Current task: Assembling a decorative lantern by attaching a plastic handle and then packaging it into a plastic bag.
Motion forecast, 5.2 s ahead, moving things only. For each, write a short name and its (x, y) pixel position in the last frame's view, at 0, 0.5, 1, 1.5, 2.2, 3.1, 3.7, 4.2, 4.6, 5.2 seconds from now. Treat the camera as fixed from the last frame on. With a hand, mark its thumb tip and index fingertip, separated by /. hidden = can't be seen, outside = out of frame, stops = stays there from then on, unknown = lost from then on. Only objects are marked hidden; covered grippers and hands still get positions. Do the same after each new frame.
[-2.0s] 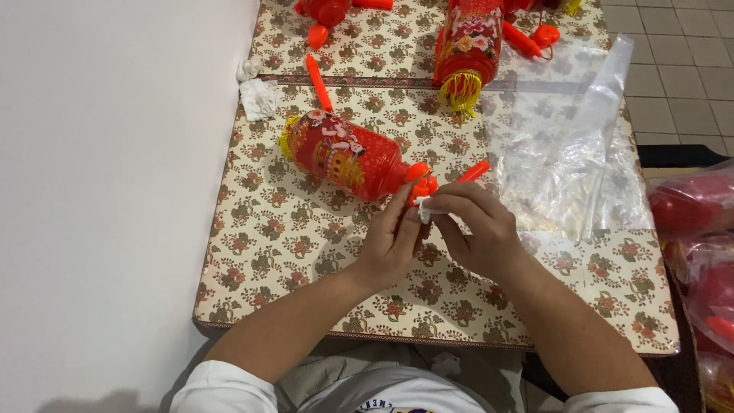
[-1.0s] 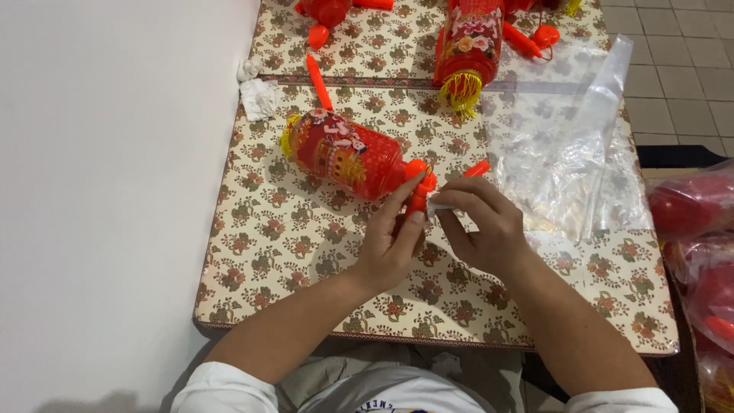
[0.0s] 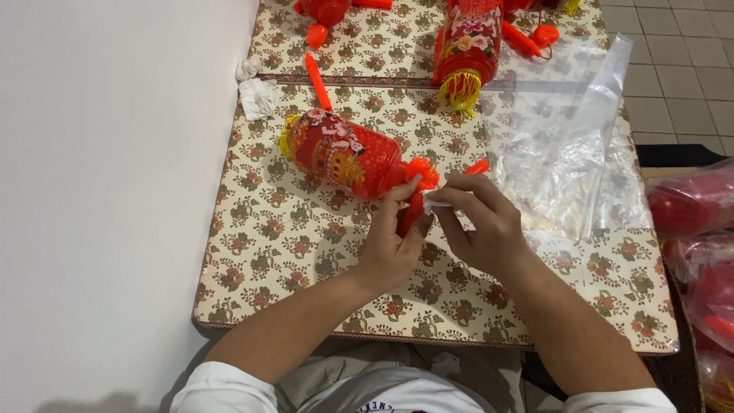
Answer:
orange plastic lantern handle: (413, 212) (412, 213) (410, 215) (413, 212) (416, 212) (414, 210) (415, 210) (418, 222) (408, 224) (429, 203)
crumpled white tissue: (431, 203) (430, 199) (432, 197) (431, 194) (434, 188) (430, 188) (434, 185) stops
left hand: (425, 219)/(419, 180) (426, 219)/(421, 181) (428, 217)/(426, 177) (423, 219)/(429, 186) (420, 221)/(428, 190) (422, 215)/(422, 193) (413, 212)/(419, 193) (427, 207)/(426, 196) (411, 202)/(412, 189) (396, 197)/(400, 182)
right hand: (437, 196)/(432, 193) (438, 195)/(433, 193) (440, 194)/(433, 196) (437, 197)/(435, 195) (440, 192)/(433, 183) (438, 194)/(430, 183) (450, 183)/(441, 175) (439, 192)/(440, 184) (450, 188)/(455, 183) (462, 203)/(441, 199)

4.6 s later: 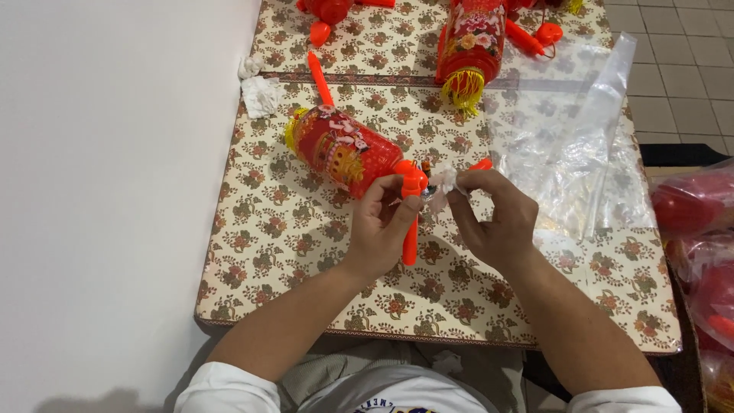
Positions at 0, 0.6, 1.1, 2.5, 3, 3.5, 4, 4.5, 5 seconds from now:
orange plastic lantern handle: (411, 223) (432, 201) (445, 210) (473, 209) (481, 204) (476, 205) (480, 202) (476, 201) (468, 195)
crumpled white tissue: (442, 187) (439, 184) (435, 190) (415, 189) (417, 194) (406, 195) (416, 188) (410, 187) (404, 193)
left hand: (414, 201)/(415, 188) (399, 196)/(403, 180) (418, 201)/(417, 182) (409, 193)/(412, 176) (419, 200)/(420, 181) (411, 194)/(411, 188) (414, 199)/(419, 197) (411, 196)/(416, 184) (408, 196)/(408, 186)
right hand: (453, 187)/(459, 181) (465, 202)/(444, 198) (447, 220)/(432, 206) (476, 207)/(453, 219) (496, 205)/(466, 224) (490, 207)/(461, 223) (493, 204)/(462, 216) (492, 205)/(458, 219) (479, 200)/(464, 208)

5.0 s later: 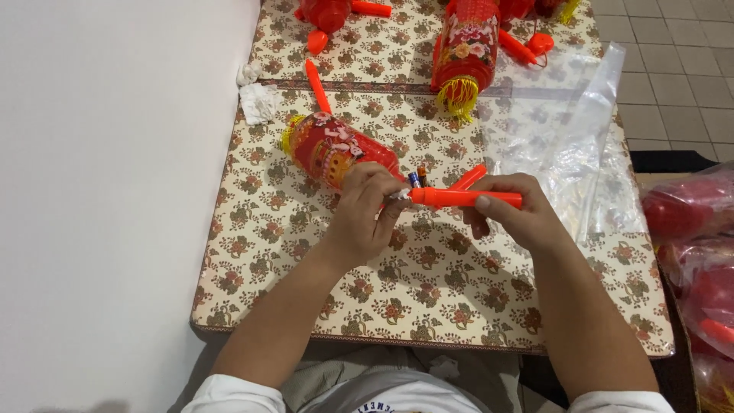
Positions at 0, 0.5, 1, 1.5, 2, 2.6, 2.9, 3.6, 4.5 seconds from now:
left hand: (406, 199)/(405, 189) (401, 197)/(409, 188) (409, 201)/(411, 190) (409, 197)/(410, 189) (410, 201)/(408, 194) (411, 200)/(407, 195) (410, 198)/(409, 193) (409, 202)/(409, 203) (409, 201)/(409, 204)
right hand: (475, 203)/(461, 211) (467, 205)/(450, 199) (477, 195)/(461, 197) (473, 200)/(457, 203) (463, 202)/(446, 196) (451, 204)/(446, 185) (453, 205)/(451, 186) (452, 214)/(450, 195) (449, 209)/(450, 195)

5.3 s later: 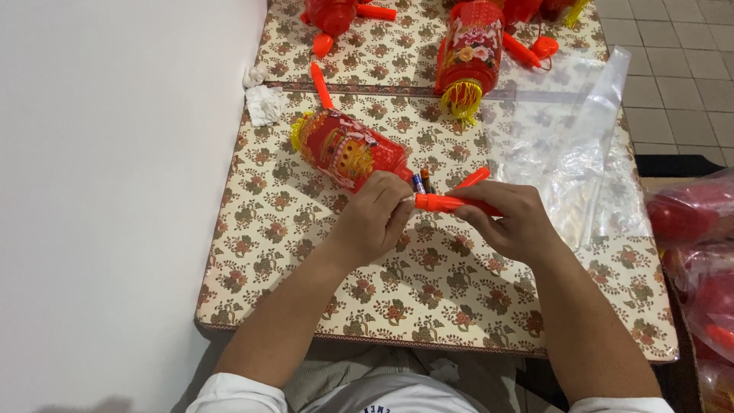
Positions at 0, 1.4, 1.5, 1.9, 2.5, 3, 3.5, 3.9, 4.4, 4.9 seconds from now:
red lantern with yellow tassel: (351, 150) (351, 150) (351, 150) (351, 150) (351, 150) (351, 150) (350, 164) (385, 198) (393, 218) (389, 234)
orange plastic lantern handle: (461, 205) (458, 210) (459, 210) (466, 209) (484, 203) (471, 216) (451, 234) (420, 264) (394, 287) (394, 287)
crumpled white tissue: (409, 200) (409, 204) (410, 204) (408, 199) (389, 243) (371, 284) stops
left hand: (411, 202)/(413, 202) (414, 205)/(412, 207) (413, 205)/(413, 205) (412, 203)/(417, 186) (389, 252)/(400, 255) (340, 195)/(377, 163) (354, 201)/(370, 132) (395, 245)/(385, 160) (395, 265)/(398, 184) (441, 316)/(464, 227)
right hand: (457, 203)/(450, 193) (448, 211)/(446, 196) (448, 212)/(449, 196) (463, 202)/(457, 194) (486, 187)/(466, 178) (470, 215)/(451, 199) (445, 245)/(437, 211) (422, 263)/(415, 239) (478, 253)/(477, 252) (495, 233)/(521, 204)

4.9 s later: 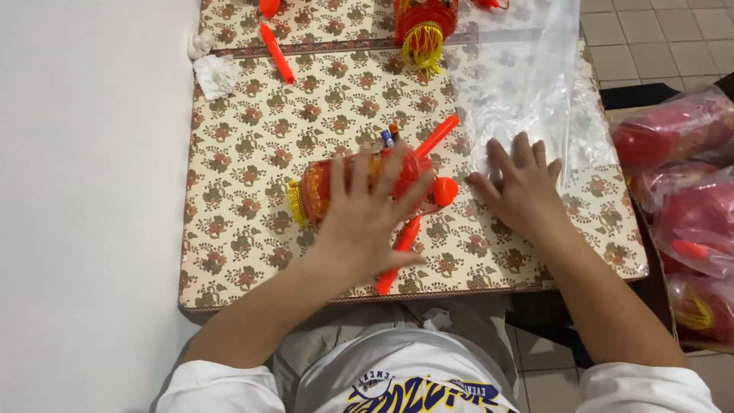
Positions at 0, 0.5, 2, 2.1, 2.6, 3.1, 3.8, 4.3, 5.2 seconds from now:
red lantern with yellow tassel: (361, 187) (361, 198) (347, 185) (347, 184) (346, 186) (351, 187) (346, 178) (399, 189) (409, 183)
crumpled white tissue: (345, 234) (345, 234) (345, 234) (345, 234) (345, 234) (345, 234) (345, 234) (345, 234) (311, 216)
clear plastic bag: (525, 103) (528, 115) (531, 143) (531, 143) (547, 133) (563, 171) (564, 177) (539, 185) (521, 184)
left hand: (422, 261)/(433, 168) (340, 234)/(428, 191) (342, 211)/(386, 155) (361, 223)/(381, 149) (362, 233)/(376, 149) (358, 241)/(369, 159) (330, 234)/(308, 153) (380, 238)/(362, 165) (383, 235)/(381, 234)
right hand: (467, 175)/(490, 144) (547, 213)/(530, 191) (542, 202)/(486, 164) (528, 205)/(483, 171) (559, 164)/(559, 175) (480, 202)/(473, 176) (483, 181)/(486, 172) (450, 190)/(456, 181) (438, 178)/(440, 173)

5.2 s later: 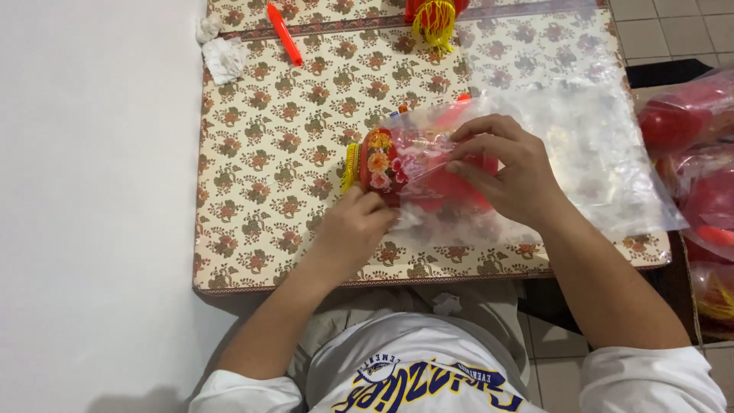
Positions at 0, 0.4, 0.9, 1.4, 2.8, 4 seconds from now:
red lantern with yellow tassel: (419, 168) (419, 168) (476, 175) (501, 198) (417, 265) (413, 273)
orange plastic lantern handle: (371, 214) (371, 214) (445, 222) (459, 243) (381, 343) (378, 342)
crumpled white tissue: (321, 201) (307, 194) stops
clear plastic bag: (537, 166) (533, 164) (548, 169) (514, 198) (451, 177) (448, 203)
left hand: (392, 220)/(390, 219) (300, 183)/(295, 156) (405, 189)/(420, 188) (383, 168)/(366, 206) (413, 283)/(393, 176) (425, 341)/(444, 232)
right hand: (449, 161)/(452, 156) (452, 159)/(444, 142) (427, 220)/(418, 140) (463, 183)/(464, 117) (542, 202)/(506, 213) (480, 223)/(518, 261)

